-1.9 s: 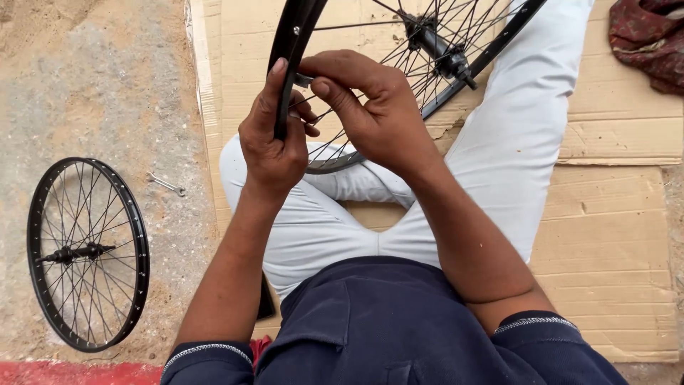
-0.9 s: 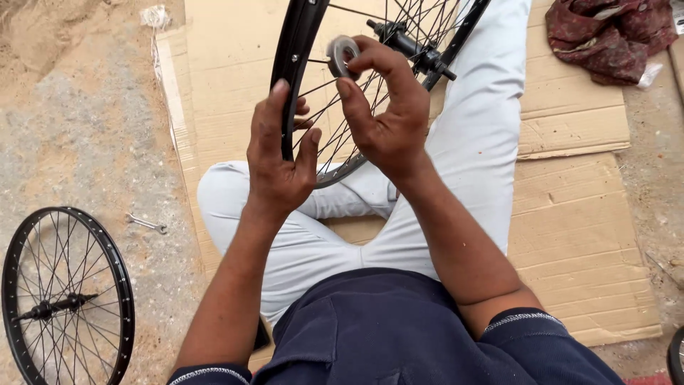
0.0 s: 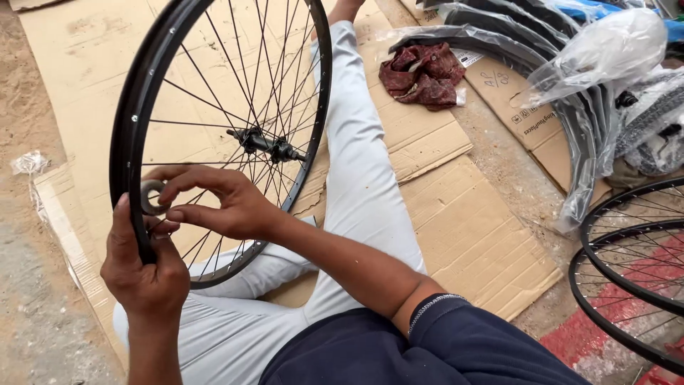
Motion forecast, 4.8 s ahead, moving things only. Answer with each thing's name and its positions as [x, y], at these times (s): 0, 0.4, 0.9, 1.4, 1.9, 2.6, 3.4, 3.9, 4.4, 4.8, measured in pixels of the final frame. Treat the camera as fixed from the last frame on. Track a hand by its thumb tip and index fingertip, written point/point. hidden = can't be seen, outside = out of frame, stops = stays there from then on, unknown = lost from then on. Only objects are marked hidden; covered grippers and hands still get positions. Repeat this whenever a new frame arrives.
black spoked bicycle wheel: [261, 143] [266, 146] [272, 143] [275, 145] [272, 145] [276, 144] [281, 143] [281, 138] [265, 147] [273, 148]
round metal spoke wrench: [154, 197] [166, 199] [181, 198] [188, 200] [186, 198] [187, 202] [209, 192] [224, 159] [195, 180] [205, 186]
left hand: [156, 230]/[127, 199] [165, 233]/[138, 200] [169, 232]/[148, 197] [175, 231]/[157, 192] [179, 232]/[159, 194] [183, 232]/[163, 197] [197, 232]/[180, 189] [219, 227]/[181, 193] [195, 230]/[168, 182] [193, 229]/[170, 180]
right hand: [159, 209]/[144, 177] [157, 213]/[145, 177] [159, 215]/[148, 185] [168, 213]/[154, 184] [190, 207]/[166, 178] [186, 226]/[172, 187] [212, 201]/[201, 183] [232, 185]/[228, 169] [202, 189]/[189, 167] [188, 192]/[181, 162]

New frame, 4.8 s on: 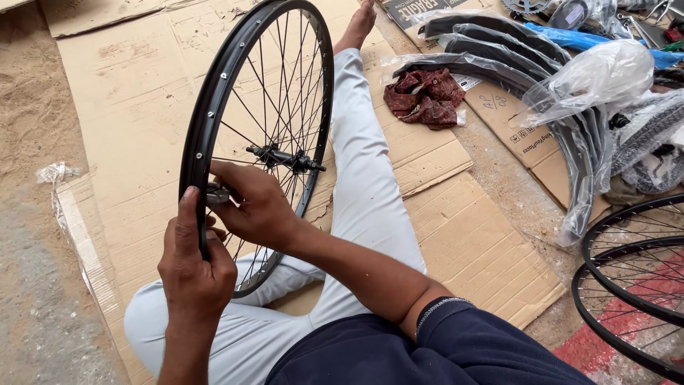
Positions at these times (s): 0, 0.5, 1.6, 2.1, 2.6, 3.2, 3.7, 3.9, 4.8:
round metal spoke wrench: [217, 194] [209, 197] [201, 186] [205, 193] [220, 209] [241, 207] [235, 211] [223, 231] [222, 233]
left hand: [204, 235]/[186, 187] [201, 237]/[183, 190] [195, 234]/[176, 186] [194, 239]/[177, 192] [207, 248]/[190, 203] [231, 246]/[218, 199] [229, 253]/[211, 201] [256, 356]/[275, 289] [231, 272]/[201, 247]
right hand: [201, 199]/[195, 171] [201, 210]/[193, 187] [208, 180]/[191, 176] [202, 213]/[195, 179] [226, 225]/[216, 195] [230, 217]/[219, 193] [225, 218]/[235, 204] [219, 250]/[216, 222] [228, 253]/[210, 220]

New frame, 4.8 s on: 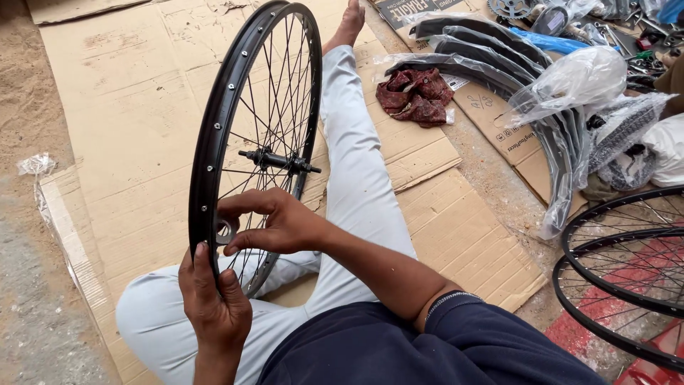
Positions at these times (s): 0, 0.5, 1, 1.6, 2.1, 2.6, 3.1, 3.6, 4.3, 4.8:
black spoked bicycle wheel: [275, 160] [287, 162] [281, 156] [280, 151] [274, 152] [252, 168] [252, 161] [278, 160] [284, 161] [285, 162]
round metal spoke wrench: [224, 230] [246, 182] [223, 194] [229, 194] [203, 188] [183, 176] [166, 191] [182, 187] [178, 208] [187, 206]
left hand: [232, 269]/[204, 243] [245, 232]/[227, 202] [219, 235]/[203, 209] [226, 234]/[208, 205] [193, 234]/[176, 205] [101, 244]/[104, 218] [108, 243]/[102, 222] [149, 234]/[142, 216] [173, 224]/[164, 210] [176, 225]/[167, 210]
right hand: [230, 250]/[212, 216] [231, 214]/[233, 184] [229, 213]/[207, 184] [236, 205]/[213, 183] [195, 199]/[197, 182] [192, 189]/[185, 168] [173, 204]/[165, 188] [189, 209]/[183, 187] [182, 196]/[168, 189] [184, 218]/[171, 186]

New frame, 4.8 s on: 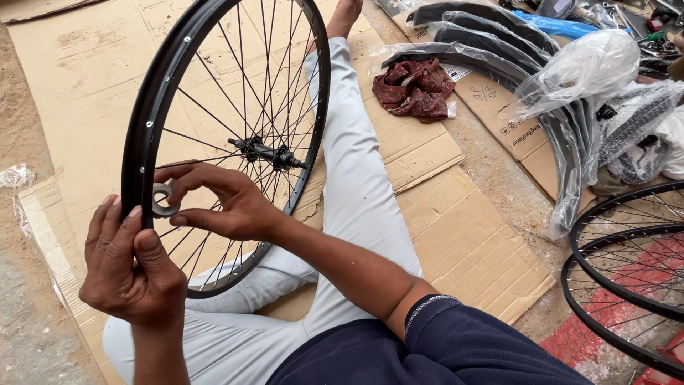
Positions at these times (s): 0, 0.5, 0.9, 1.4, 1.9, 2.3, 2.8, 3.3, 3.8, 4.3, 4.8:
black spoked bicycle wheel: [263, 152] [266, 149] [268, 150] [264, 154] [267, 155] [268, 154] [263, 154] [264, 151] [269, 164] stops
round metal spoke wrench: [164, 200] [172, 204] [177, 204] [171, 213] [174, 212] [181, 215] [164, 217] [156, 220] [178, 193] [183, 206] [188, 201]
left hand: [146, 221]/[139, 204] [151, 223]/[144, 207] [158, 224]/[149, 208] [154, 234]/[146, 217] [162, 236]/[155, 220] [167, 238]/[161, 225] [150, 242]/[145, 225] [162, 252]/[132, 231] [179, 231]/[159, 204] [183, 237]/[160, 208] [181, 238]/[160, 210]
right hand: [161, 212]/[145, 179] [152, 220]/[132, 185] [153, 217]/[134, 185] [162, 223]/[133, 193] [177, 238]/[163, 203] [169, 233]/[162, 210] [175, 218]/[155, 212] [166, 220]/[148, 210] [181, 217]/[167, 192] [185, 212]/[165, 199] [179, 231]/[168, 199]

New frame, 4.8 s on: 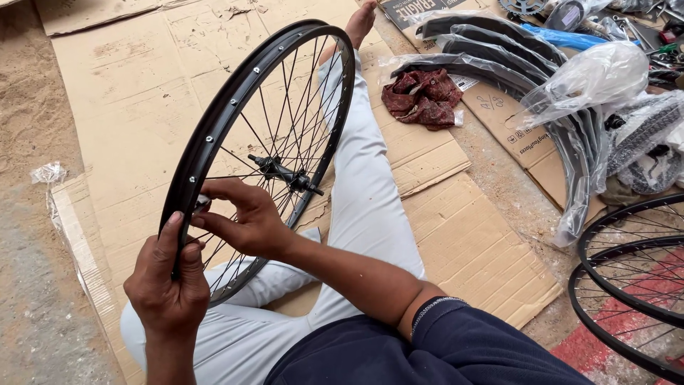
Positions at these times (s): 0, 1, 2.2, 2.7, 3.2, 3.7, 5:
black spoked bicycle wheel: [282, 172] [271, 170] [245, 175] [255, 173] [243, 170] [269, 156] [284, 153]
round metal spoke wrench: [202, 204] [194, 189] [169, 193] [180, 203] [190, 212] [199, 221] [184, 226]
left hand: [194, 240]/[176, 212] [153, 254]/[147, 215] [142, 242]/[139, 206] [176, 229]/[167, 199] [189, 228]/[181, 202] [184, 235]/[175, 207] [167, 262]/[153, 222]
right hand: [192, 233]/[183, 202] [188, 215]/[186, 173] [167, 202]/[151, 181] [208, 173]/[202, 161] [214, 204]/[203, 195] [181, 232]/[173, 192] [182, 241]/[180, 203]

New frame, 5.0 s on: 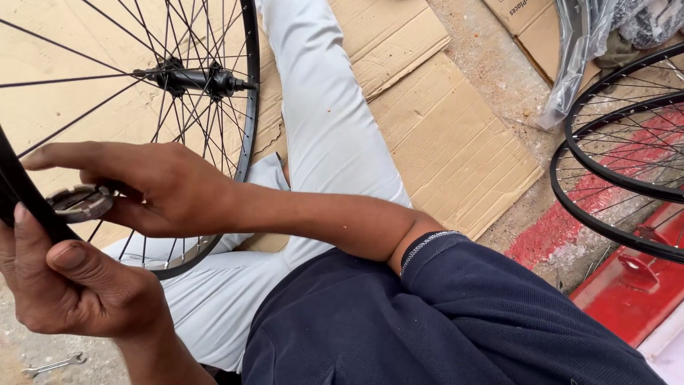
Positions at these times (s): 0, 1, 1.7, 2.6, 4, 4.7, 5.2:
black spoked bicycle wheel: [190, 79] [174, 106] [155, 109] [122, 127] [163, 103] [168, 96] [177, 104]
round metal spoke wrench: [81, 202] [102, 203] [83, 182] [114, 181] [104, 184] [103, 191] [113, 190]
left hand: [57, 257]/[27, 208] [61, 243]/[51, 198] [58, 230]/[27, 189] [75, 230]/[47, 209] [65, 227]/[43, 205] [84, 231]/[52, 208] [88, 229]/[60, 208]
right hand: [88, 220]/[60, 175] [88, 217]/[53, 179] [99, 215]/[89, 175] [98, 203]/[65, 150] [78, 205]/[48, 173] [79, 208]/[45, 173] [88, 209]/[66, 184]

